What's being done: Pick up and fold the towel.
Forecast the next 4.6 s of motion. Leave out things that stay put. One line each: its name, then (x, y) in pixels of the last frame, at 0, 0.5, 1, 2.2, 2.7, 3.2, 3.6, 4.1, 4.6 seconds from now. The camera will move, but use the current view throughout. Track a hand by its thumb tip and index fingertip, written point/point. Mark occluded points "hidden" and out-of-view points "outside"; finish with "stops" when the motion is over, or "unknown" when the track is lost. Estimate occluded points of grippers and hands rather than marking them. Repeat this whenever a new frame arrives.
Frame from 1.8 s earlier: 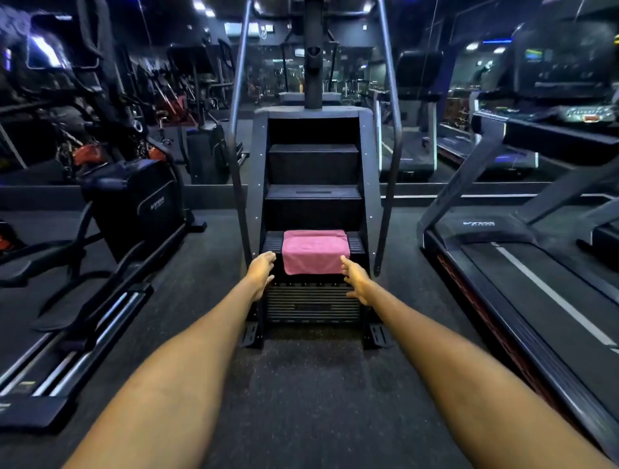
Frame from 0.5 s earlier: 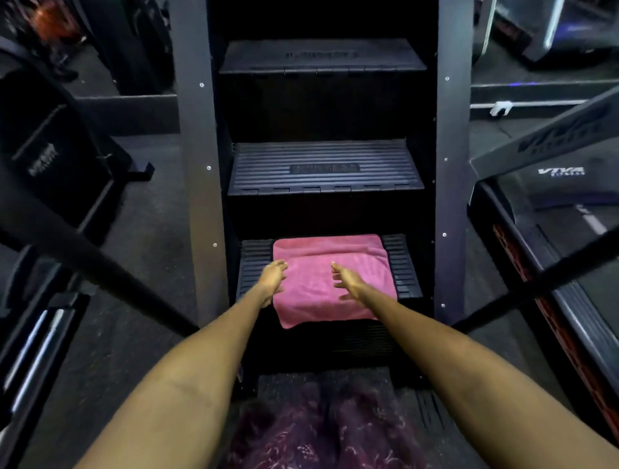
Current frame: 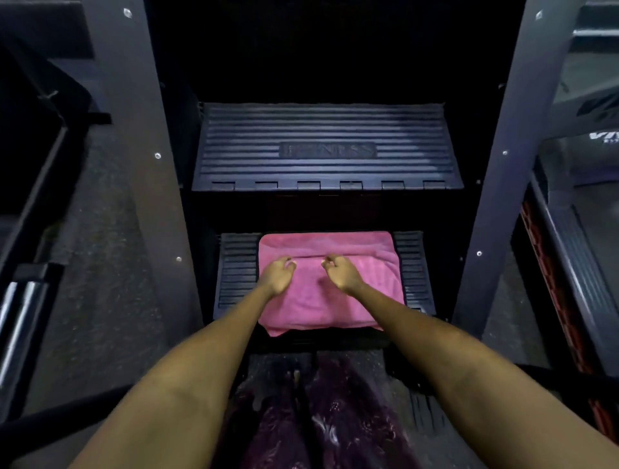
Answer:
pink and gray towel: (327, 282) (327, 280) (331, 288) (322, 388) outside outside outside outside outside
left hand: (291, 263)/(288, 258) (297, 251)/(294, 242) (299, 265)/(295, 258) (313, 389)/(302, 357) outside outside outside outside unknown
right hand: (326, 263)/(324, 268) (333, 257)/(329, 233) (334, 260)/(337, 251) (343, 352)/(335, 337) outside outside outside unknown

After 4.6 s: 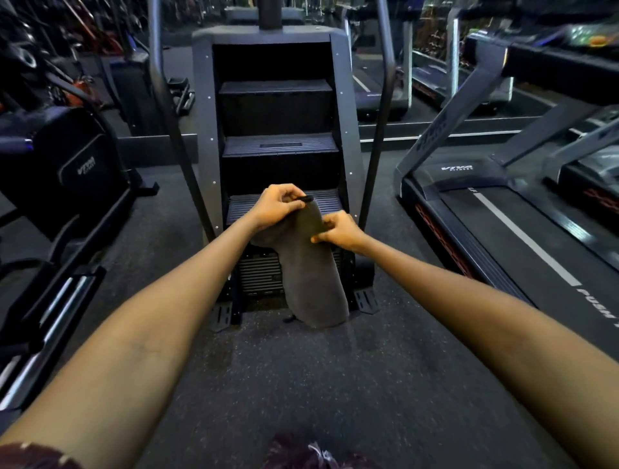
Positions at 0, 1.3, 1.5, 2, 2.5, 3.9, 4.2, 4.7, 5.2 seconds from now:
pink and gray towel: (308, 263) (297, 279) (290, 279) (319, 273) (281, 275) (284, 266) (280, 262) (286, 258) (292, 262)
left hand: (300, 206)/(302, 199) (285, 245)/(276, 245) (280, 242)/(267, 243) (286, 246)/(290, 250) (261, 252)/(267, 253) (273, 225)/(276, 228) (260, 226)/(265, 227) (242, 230)/(249, 237) (239, 233)/(244, 240)
right hand: (313, 242)/(312, 231) (294, 235)/(307, 236) (279, 262)/(291, 254) (265, 275)/(284, 250) (317, 253)/(306, 249) (288, 254)/(296, 252) (315, 288)/(309, 275) (321, 250)/(329, 247) (326, 241)/(333, 235)

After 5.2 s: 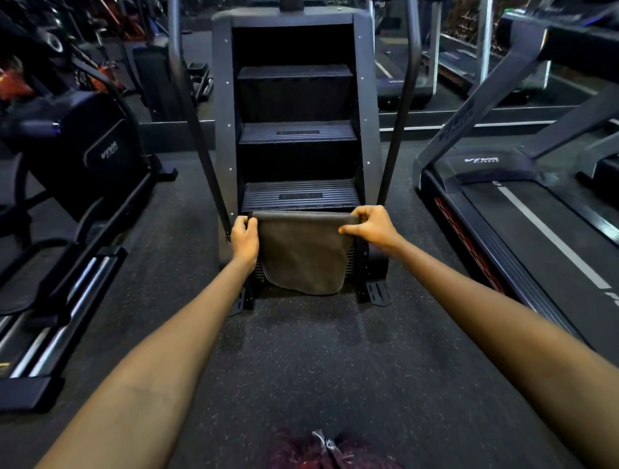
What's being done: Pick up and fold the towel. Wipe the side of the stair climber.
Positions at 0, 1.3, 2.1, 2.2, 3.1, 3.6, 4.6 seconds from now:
pink and gray towel: (304, 251) (349, 259) (616, 373) outside outside outside outside
left hand: (251, 220)/(256, 227) (323, 206)/(322, 214) (604, 328)/(582, 324) outside outside outside outside
right hand: (339, 231)/(346, 226) (388, 248)/(383, 243) outside outside outside outside outside

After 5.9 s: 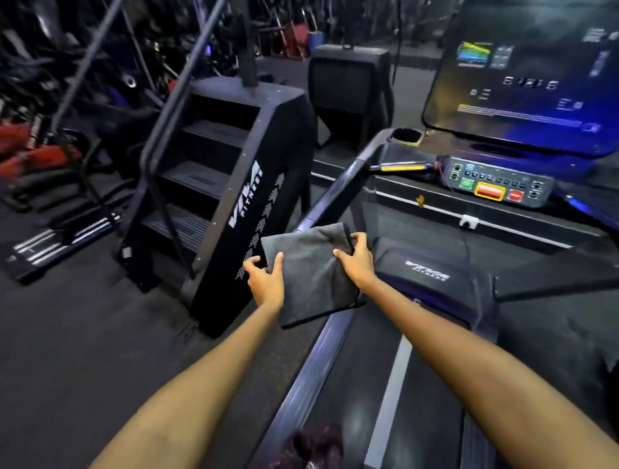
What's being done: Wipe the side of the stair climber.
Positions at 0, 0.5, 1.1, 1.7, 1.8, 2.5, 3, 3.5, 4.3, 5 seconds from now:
pink and gray towel: (311, 274) (291, 262) (305, 252) (309, 251) (305, 255) (321, 235) (323, 231) (332, 221) (331, 227) (337, 219)
left hand: (280, 252)/(262, 259) (277, 245)/(267, 254) (239, 247)/(267, 253) (236, 243)/(261, 245) (234, 243)/(257, 245) (302, 226)/(275, 219) (308, 228)/(282, 223) (314, 231)/(286, 228) (317, 234)/(286, 227) (323, 235)/(287, 226)
right hand: (334, 248)/(348, 239) (278, 243)/(278, 241) (291, 246)/(283, 239) (275, 248)/(268, 245) (279, 263)/(268, 260) (304, 228)/(296, 222) (312, 215)/(307, 211) (318, 207)/(314, 205) (312, 219)/(305, 215) (323, 206)/(316, 202)

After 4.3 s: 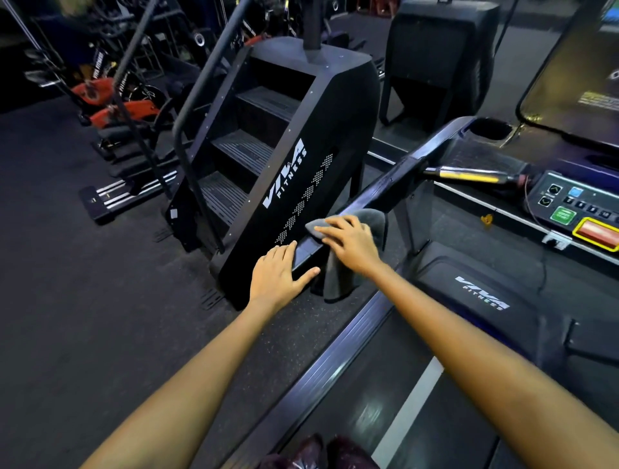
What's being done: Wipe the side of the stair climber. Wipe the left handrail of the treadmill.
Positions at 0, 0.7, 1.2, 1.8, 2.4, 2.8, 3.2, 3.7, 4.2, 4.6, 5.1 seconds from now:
pink and gray towel: (346, 251) (359, 239) (372, 228) (380, 220) (383, 211) (390, 211) (411, 192) (407, 192) (403, 196) (404, 197) (408, 195)
left hand: (319, 265)/(291, 243) (324, 269)/(292, 241) (338, 241)/(310, 212) (350, 231)/(327, 211) (362, 224)/(324, 203) (351, 208)/(329, 198) (384, 210)/(357, 189) (388, 210)/(355, 187) (386, 205)/(357, 187) (390, 204)/(357, 189) (386, 191)/(363, 187)
right hand: (323, 238)/(318, 230) (344, 221)/(338, 213) (356, 212)/(346, 206) (355, 204)/(345, 199) (359, 208)/(348, 196) (358, 197)/(353, 194) (391, 171)/(386, 169) (384, 173)/(378, 173) (397, 179)/(389, 171) (389, 183)/(380, 176) (394, 178)/(384, 172)

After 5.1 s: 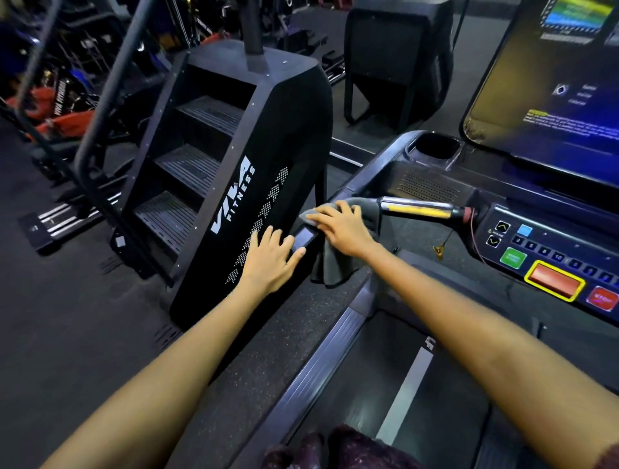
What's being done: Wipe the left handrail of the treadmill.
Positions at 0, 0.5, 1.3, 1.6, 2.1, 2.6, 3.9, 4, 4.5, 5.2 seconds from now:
pink and gray towel: (342, 240) (351, 232) (354, 225) (344, 239) (328, 257) (326, 256) (313, 275) (315, 274) (303, 287) (285, 311)
left hand: (306, 248)/(288, 234) (324, 241)/(305, 218) (320, 236)/(304, 216) (318, 234)/(306, 217) (319, 234)/(309, 222) (319, 234)/(308, 220) (295, 274)/(291, 245) (293, 276)/(290, 245) (292, 290)/(284, 251) (274, 321)/(270, 274)
right hand: (323, 222)/(313, 213) (337, 213)/(332, 208) (339, 196)/(335, 193) (341, 211)/(336, 202) (324, 240)/(341, 225) (332, 237)/(344, 225) (313, 259)/(328, 238) (319, 254)/(332, 235) (312, 262)/(326, 245) (293, 287)/(308, 266)

